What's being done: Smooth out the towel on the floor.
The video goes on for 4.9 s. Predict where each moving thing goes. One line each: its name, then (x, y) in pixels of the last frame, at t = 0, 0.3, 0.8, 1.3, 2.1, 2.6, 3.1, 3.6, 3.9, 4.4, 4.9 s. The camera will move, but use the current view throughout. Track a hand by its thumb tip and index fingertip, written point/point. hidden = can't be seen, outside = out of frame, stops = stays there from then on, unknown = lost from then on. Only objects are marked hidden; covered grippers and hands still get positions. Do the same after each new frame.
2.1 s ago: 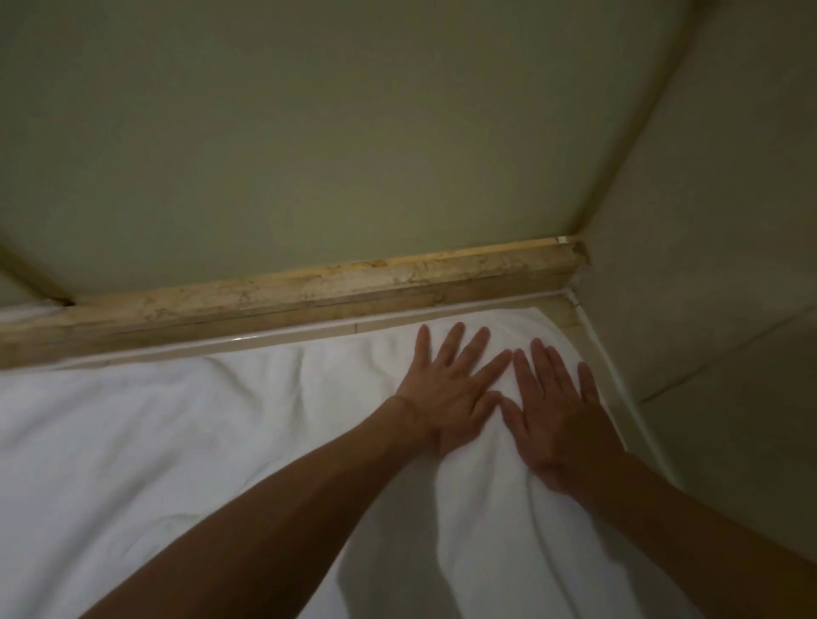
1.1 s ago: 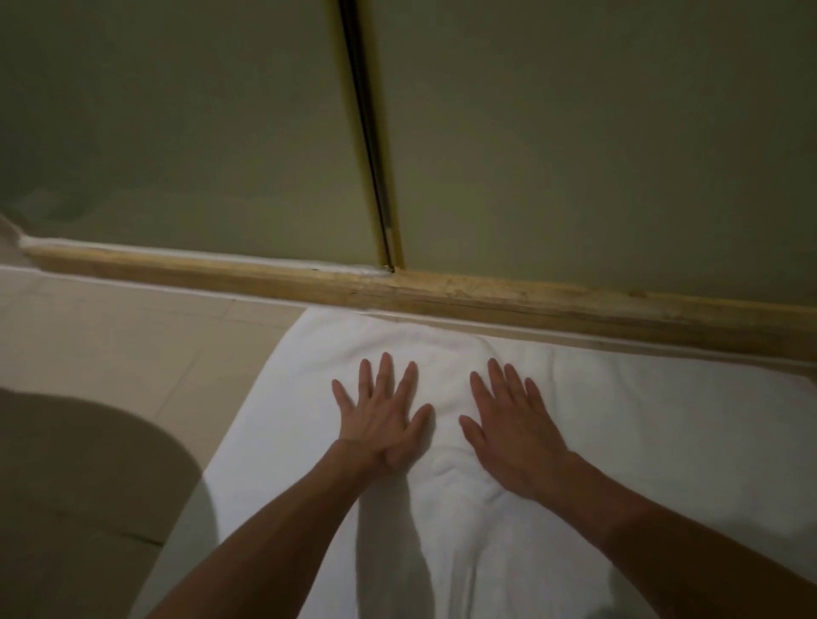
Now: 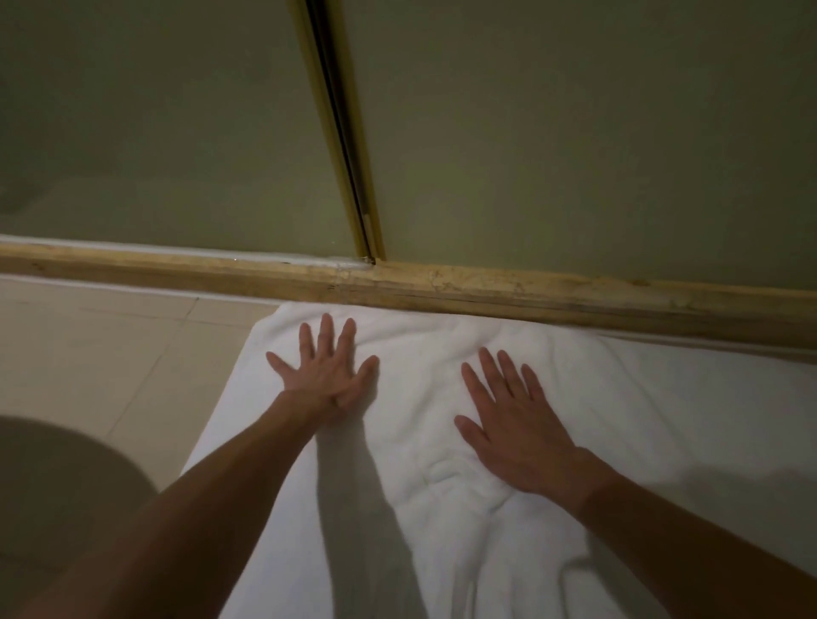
white embossed towel: (511, 510) (514, 515) (497, 502) (493, 500) (484, 498) (485, 501) (480, 506) (503, 503) (503, 490) (501, 501) (503, 498)
left hand: (375, 357)/(350, 317) (382, 363)/(356, 314) (473, 375)/(469, 331) (401, 351)/(391, 313) (338, 336)/(301, 300) (332, 346)/(301, 312) (326, 325)/(291, 300) (473, 354)/(449, 302) (564, 382)/(548, 326) (690, 428)/(678, 359) (714, 418)/(705, 357)
right hand: (459, 412)/(465, 358) (453, 415)/(460, 357) (456, 394)/(470, 344) (454, 396)/(468, 351) (452, 407)/(464, 364) (451, 410)/(462, 366) (450, 401)/(456, 348) (503, 391)/(498, 349) (607, 365)/(613, 334) (724, 400)/(751, 365) (733, 388)/(763, 356)

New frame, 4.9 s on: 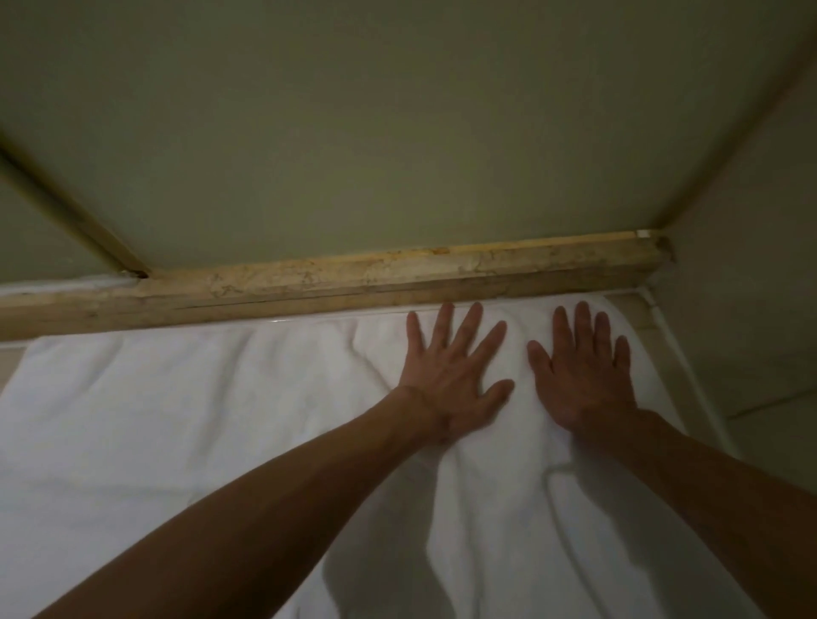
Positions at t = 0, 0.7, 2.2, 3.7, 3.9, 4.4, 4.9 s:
white embossed towel: (319, 510) (333, 506) (330, 500) (334, 521) (318, 532) (309, 553) (319, 555)
left hand: (512, 378)/(504, 317) (515, 385)/(501, 322) (325, 376)/(320, 326) (326, 380)/(321, 327) (315, 417)/(308, 355) (204, 528)/(184, 454) (212, 535)/(189, 453)
right hand: (534, 342)/(562, 305) (543, 339)/(573, 302) (417, 363)/(428, 312) (523, 372)/(543, 320) (474, 424)/(490, 360) (347, 557)/(362, 469) (358, 567)/(380, 474)

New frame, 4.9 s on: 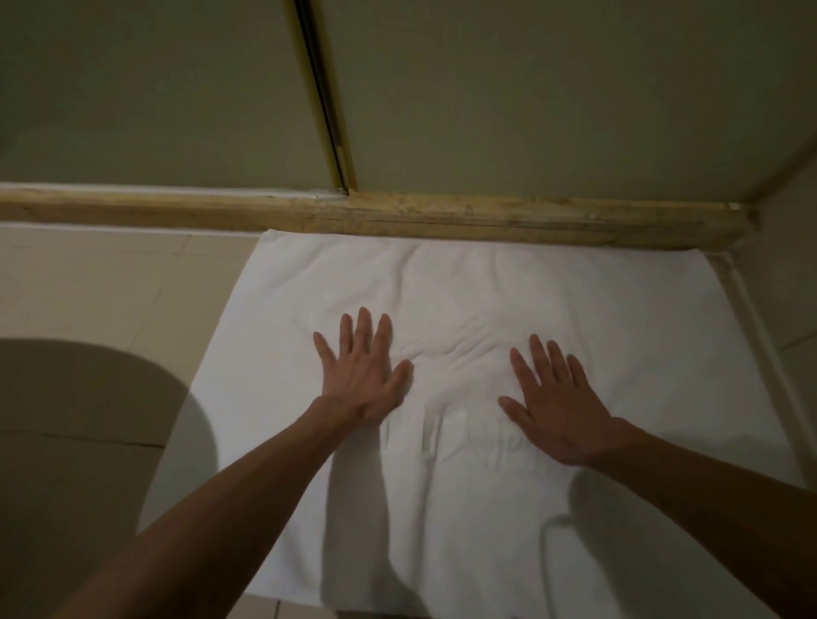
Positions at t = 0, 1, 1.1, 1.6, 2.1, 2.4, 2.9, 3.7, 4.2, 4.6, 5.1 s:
white embossed towel: (475, 385) (476, 403) (475, 404) (484, 395) (478, 383) (473, 380) (470, 389) (469, 391) (476, 399) stops
left hand: (409, 360)/(385, 314) (314, 463)/(290, 412) (300, 467)/(277, 416) (438, 397)/(422, 339) (539, 355)/(534, 316) (501, 348)/(493, 308) (356, 332)/(343, 296) (266, 334)/(246, 306) (396, 366)/(385, 319) (544, 463)/(539, 404) (434, 433)/(426, 382)
right hand: (503, 394)/(515, 346) (353, 469)/(371, 410) (349, 473)/(370, 412) (466, 376)/(480, 337) (533, 356)/(542, 314) (532, 353)/(540, 321) (532, 355)/(541, 325) (532, 355)/(541, 321) (529, 392)/(540, 354) (542, 436)/(554, 391) (537, 439)/(550, 395)

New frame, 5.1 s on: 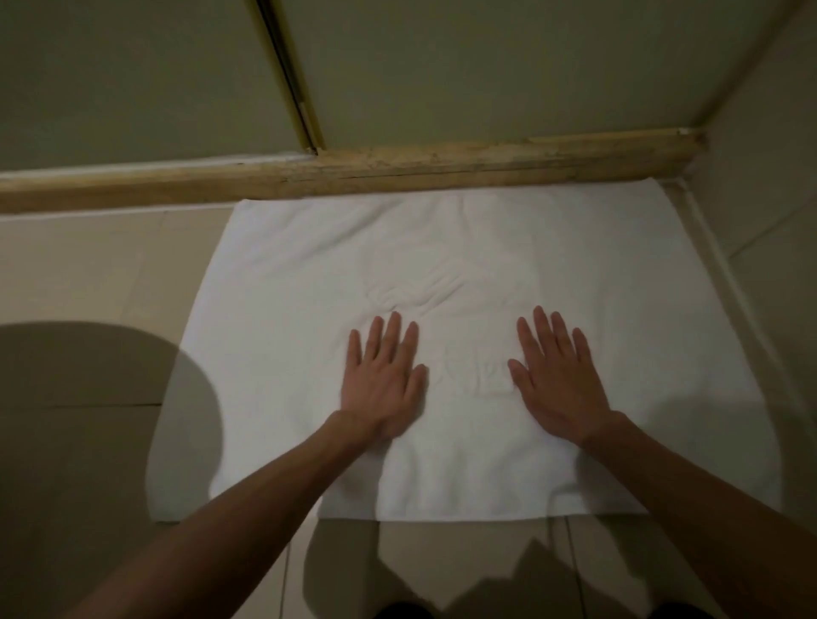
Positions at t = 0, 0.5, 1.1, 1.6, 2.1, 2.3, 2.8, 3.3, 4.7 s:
left hand: (421, 364)/(410, 321) (281, 364)/(266, 327) (279, 369)/(258, 330) (472, 443)/(453, 387) (414, 448)/(398, 395) (351, 440)/(336, 391) (254, 438)/(232, 395) (242, 441)/(216, 393) (512, 430)/(490, 374)
right hand: (515, 360)/(526, 321) (516, 360)/(526, 320) (517, 358)/(528, 323) (485, 434)/(500, 386) (484, 437)/(499, 392) (483, 439)/(498, 391) (483, 438)/(498, 390) (483, 435)/(498, 391) (599, 436)/(614, 388)

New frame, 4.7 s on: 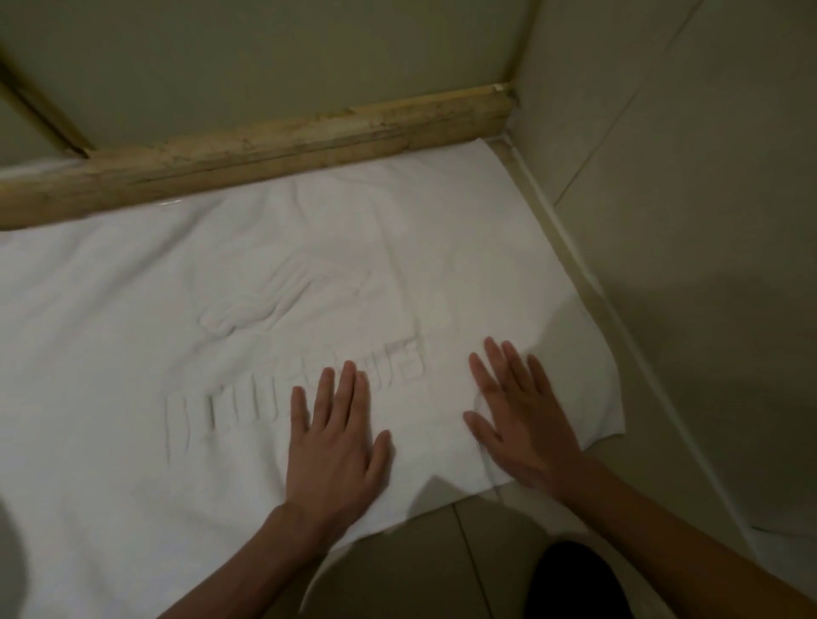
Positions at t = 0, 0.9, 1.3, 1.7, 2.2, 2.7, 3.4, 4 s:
white embossed towel: (287, 345) (285, 347) (298, 340) (290, 341) (292, 338) (291, 337) (296, 328) (294, 325)
left hand: (385, 430)/(356, 376) (385, 398)/(359, 345) (316, 329)/(297, 289) (324, 327)/(300, 288) (321, 330)/(299, 291) (323, 328)/(299, 288) (280, 281)/(252, 246) (280, 284)/(256, 246)
right hand: (468, 408)/(476, 356) (499, 371)/(515, 321) (330, 341)/(338, 296) (389, 329)/(397, 282) (502, 302)/(512, 261) (507, 301)/(518, 260) (288, 283)/(293, 241) (407, 251)/(408, 214)

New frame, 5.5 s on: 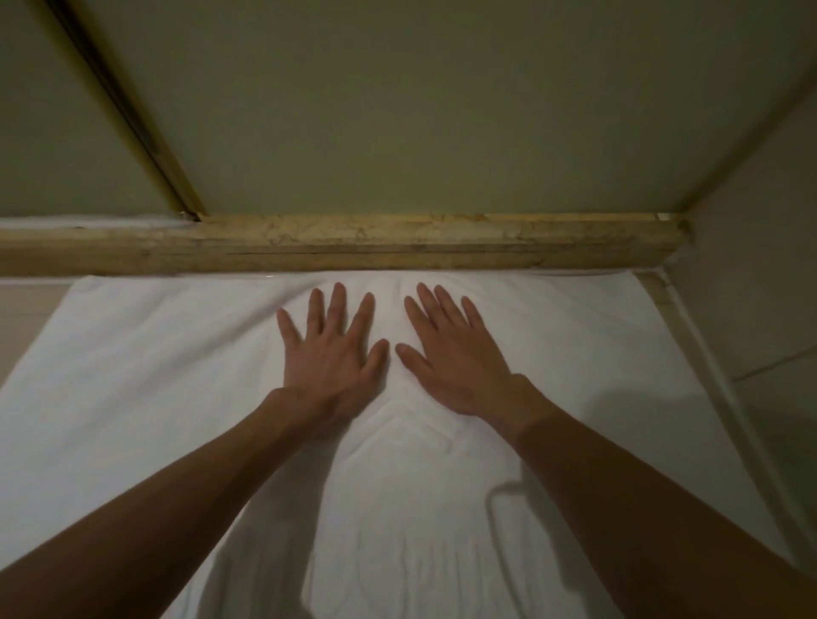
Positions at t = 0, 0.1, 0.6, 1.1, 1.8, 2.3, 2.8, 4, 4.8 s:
left hand: (387, 337)/(367, 289) (387, 338)/(368, 290) (384, 339)/(367, 290) (383, 339)/(367, 290) (216, 306)/(188, 302) (216, 312)/(170, 281) (207, 306)/(163, 275) (180, 310)/(125, 287) (185, 311)/(129, 284)
right hand: (402, 342)/(411, 295) (421, 337)/(429, 291) (535, 321)/(549, 279) (585, 317)/(608, 281) (476, 320)/(497, 280) (457, 323)/(484, 283) (457, 326)/(482, 284) (540, 302)/(571, 281) (542, 302)/(577, 275)

